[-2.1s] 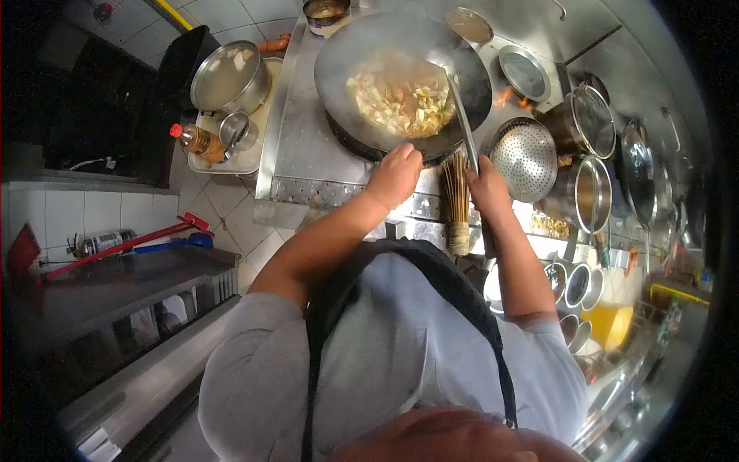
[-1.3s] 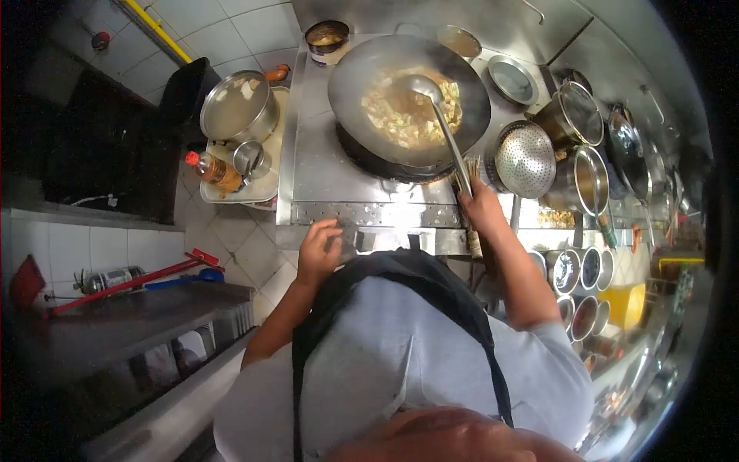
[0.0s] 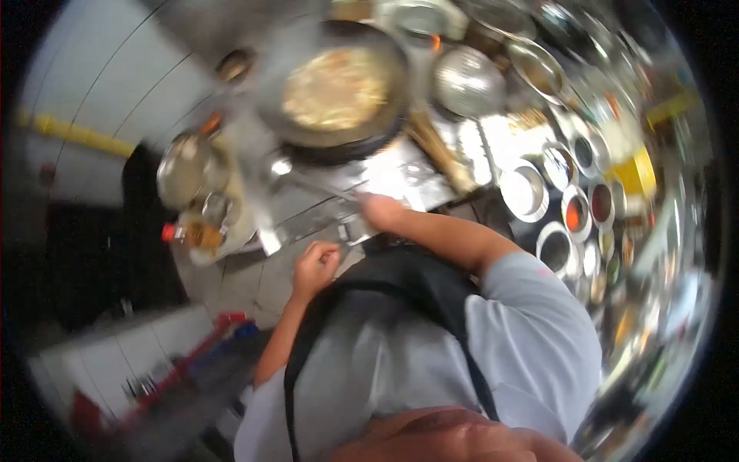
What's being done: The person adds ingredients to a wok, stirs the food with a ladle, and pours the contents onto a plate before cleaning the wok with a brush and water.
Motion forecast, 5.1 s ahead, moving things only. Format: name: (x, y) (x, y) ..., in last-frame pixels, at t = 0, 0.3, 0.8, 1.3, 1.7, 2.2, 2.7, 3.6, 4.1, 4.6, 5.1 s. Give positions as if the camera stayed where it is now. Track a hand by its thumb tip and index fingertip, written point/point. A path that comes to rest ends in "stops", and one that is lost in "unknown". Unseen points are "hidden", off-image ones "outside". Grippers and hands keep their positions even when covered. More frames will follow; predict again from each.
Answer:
handful of green scallion pieces: hidden (612, 267) (612, 267) (603, 259) (623, 269) (646, 240) (421, 16) (456, 17) (472, 18) (646, 242) (613, 267)
left hand: (335, 251)/(334, 245) (395, 242)/(396, 237) (510, 251)/(507, 247) (519, 257)/(516, 253) (520, 257)/(516, 253) (503, 255)/(500, 248) (369, 263)/(363, 256) (315, 291)/(314, 292) (332, 294)/(332, 294) (346, 263)/(344, 263) (401, 264)/(397, 265)
right hand: (363, 207)/(355, 194) (447, 216)/(439, 204) (625, 274)/(624, 270) (604, 264)/(604, 260) (623, 266)/(620, 267) (651, 241)/(648, 239) outside (305, 5)/(309, 8) (483, 13)/(471, 12) (652, 242)/(647, 241) (615, 265)/(612, 267)

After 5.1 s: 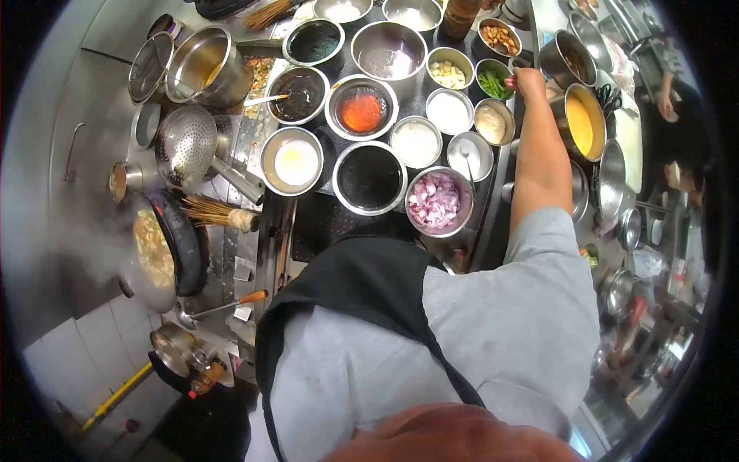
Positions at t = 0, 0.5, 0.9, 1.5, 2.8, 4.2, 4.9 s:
steel ladle with wooden handle: (217, 308) (217, 308) (217, 308) (204, 306) (151, 237) (158, 250) (158, 250)
stained gray cloth: (242, 330) (242, 330) (242, 330) (242, 330) (192, 359) (157, 331) (165, 357)
left hand: (294, 295)/(296, 295) (296, 323)/(293, 322) (306, 349)/(308, 349) (264, 355)/(266, 353) (196, 372)/(181, 351) (153, 341)/(145, 342) (156, 376)/(152, 359)
right hand: (509, 66)/(510, 70) (210, 69)/(210, 64) (171, 310)/(170, 299) (230, 300)/(229, 288) (176, 229)/(167, 218) (175, 285)/(170, 276) (150, 303)/(152, 293)

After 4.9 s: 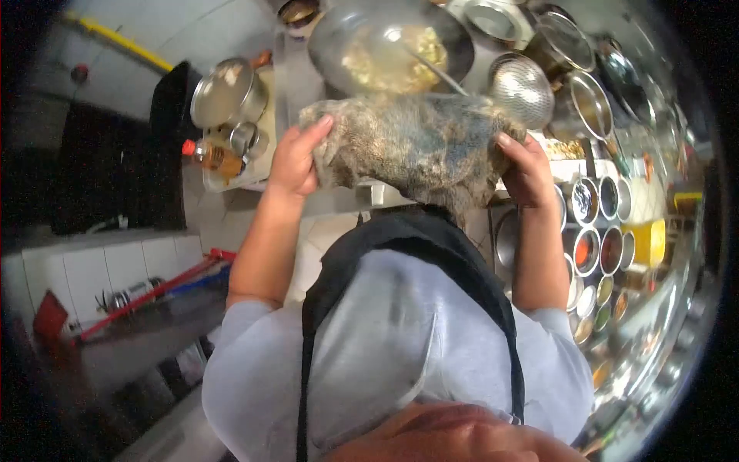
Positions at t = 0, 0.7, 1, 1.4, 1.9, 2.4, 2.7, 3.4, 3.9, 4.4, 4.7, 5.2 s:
stained gray cloth: (413, 146) (291, 178) (339, 198) (329, 155) (320, 168) (358, 180) (395, 201) (394, 192) (336, 180) (288, 187) (265, 214) (356, 207)
left hand: (308, 109)/(333, 94) (222, 238)/(227, 212) (262, 219)/(269, 205) (237, 199)/(241, 195) (227, 209)/(217, 197) (311, 222)/(301, 216) (356, 235)/(351, 231) (360, 212)/(358, 213) (267, 201)/(263, 192) (284, 177)/(274, 156) (200, 185)/(191, 178) (358, 203)/(348, 184)
right hand: (504, 128)/(491, 117) (383, 98)/(380, 103) (378, 115)/(366, 116) (392, 62)/(400, 67) (388, 53)/(381, 53) (431, 150)/(427, 143) (454, 180)/(452, 176) (436, 163)/(438, 163) (421, 127)/(389, 141) (314, 211)/(275, 179) (330, 220)/(310, 212) (356, 204)/(343, 196)

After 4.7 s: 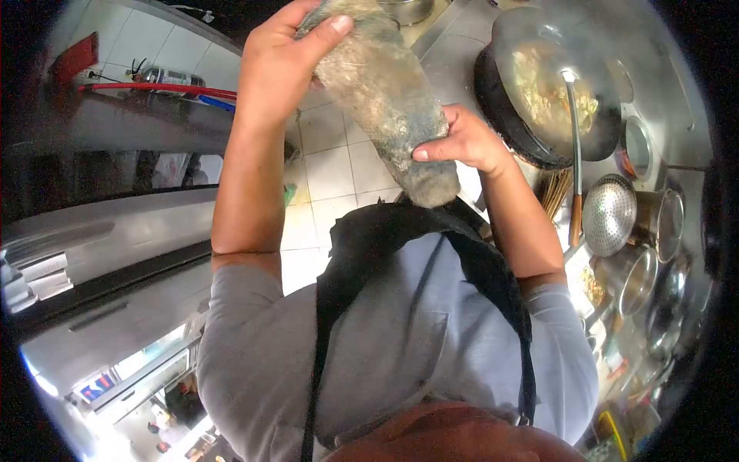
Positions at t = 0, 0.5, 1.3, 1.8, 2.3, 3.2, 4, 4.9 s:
large black wok: (557, 85) (557, 85) (557, 85) (583, 89) (585, 92) (580, 97) (583, 87) (588, 87)
steel ladle with wooden handle: (575, 150) (575, 150) (578, 136) (614, 150) (596, 139) (600, 161) (597, 127) (599, 179)
stained gray cloth: (383, 98) (442, 165) (504, 142) (530, 138) (528, 144) (507, 165) (525, 144) (525, 144)
left hand: (345, 21)/(337, 10) (442, 163)/(446, 141) (506, 116)/(505, 119) (529, 119)/(534, 127) (539, 125)/(541, 133) (517, 144)/(520, 156) (537, 125)/(534, 132) (537, 121)/(537, 134)
right hand: (416, 156)/(403, 133) (443, 163)/(437, 147) (571, 195)/(591, 179) (593, 196)/(595, 195) (594, 204)/(600, 195) (583, 256)/(598, 232) (602, 197)/(611, 169) (600, 267)/(609, 240)

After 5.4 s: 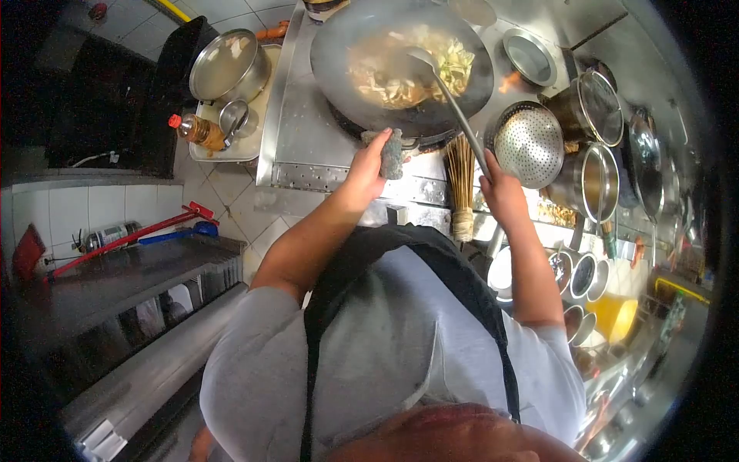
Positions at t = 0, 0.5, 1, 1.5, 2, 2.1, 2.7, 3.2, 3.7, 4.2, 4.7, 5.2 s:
steel ladle with wooden handle: (454, 109) (444, 107) (473, 101) (472, 82) (486, 123) (484, 138) (455, 138) (487, 106) (445, 128) (469, 105) (433, 107) (471, 97)
left hand: (387, 126)/(397, 133) (388, 125)/(400, 133) (386, 126)/(397, 135) (396, 131)/(401, 136) (374, 120)/(393, 132) (360, 125)/(385, 134) (393, 126)/(404, 130) (392, 124)/(398, 131) (392, 122)/(401, 125) (394, 123)/(400, 127) stops
right hand: (484, 177)/(488, 149) (475, 171)/(476, 141) (487, 157)/(496, 130) (481, 140)/(490, 114) (544, 205)/(537, 167) (544, 210)/(537, 173) (502, 214)/(500, 181) (494, 186)/(504, 156) (478, 202)/(477, 168) (499, 183)/(500, 149) (476, 175)/(475, 144) (485, 173)/(491, 140)

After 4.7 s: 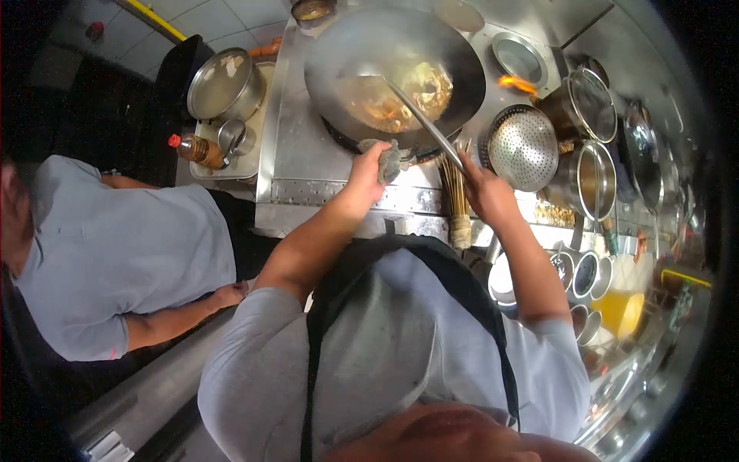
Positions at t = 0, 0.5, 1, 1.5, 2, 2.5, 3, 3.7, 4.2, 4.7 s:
steel ladle with wooden handle: (421, 118) (459, 105) (487, 136) (437, 131) (440, 136) (359, 172) (338, 157) (317, 168) (322, 174) (322, 174)
stained gray cloth: (388, 162) (388, 161) (387, 161) (387, 161) (387, 161) (347, 225) (320, 233) (329, 236) (381, 184) (369, 183)
left hand: (388, 140)/(390, 143) (387, 140)/(392, 144) (386, 141)/(393, 144) (386, 140)/(393, 143) (386, 136)/(391, 140) (356, 229)/(354, 222) (327, 231)/(320, 223) (334, 226)/(333, 218) (357, 167)/(375, 167) (337, 164)/(364, 160)
right hand: (469, 183)/(467, 151) (478, 180)/(482, 147) (552, 206)/(540, 168) (484, 210)/(481, 173) (486, 215)/(486, 183) (418, 225)/(410, 200) (395, 212)/(388, 188) (357, 214)/(363, 199) (442, 291)/(446, 275) (468, 319)/(472, 306)

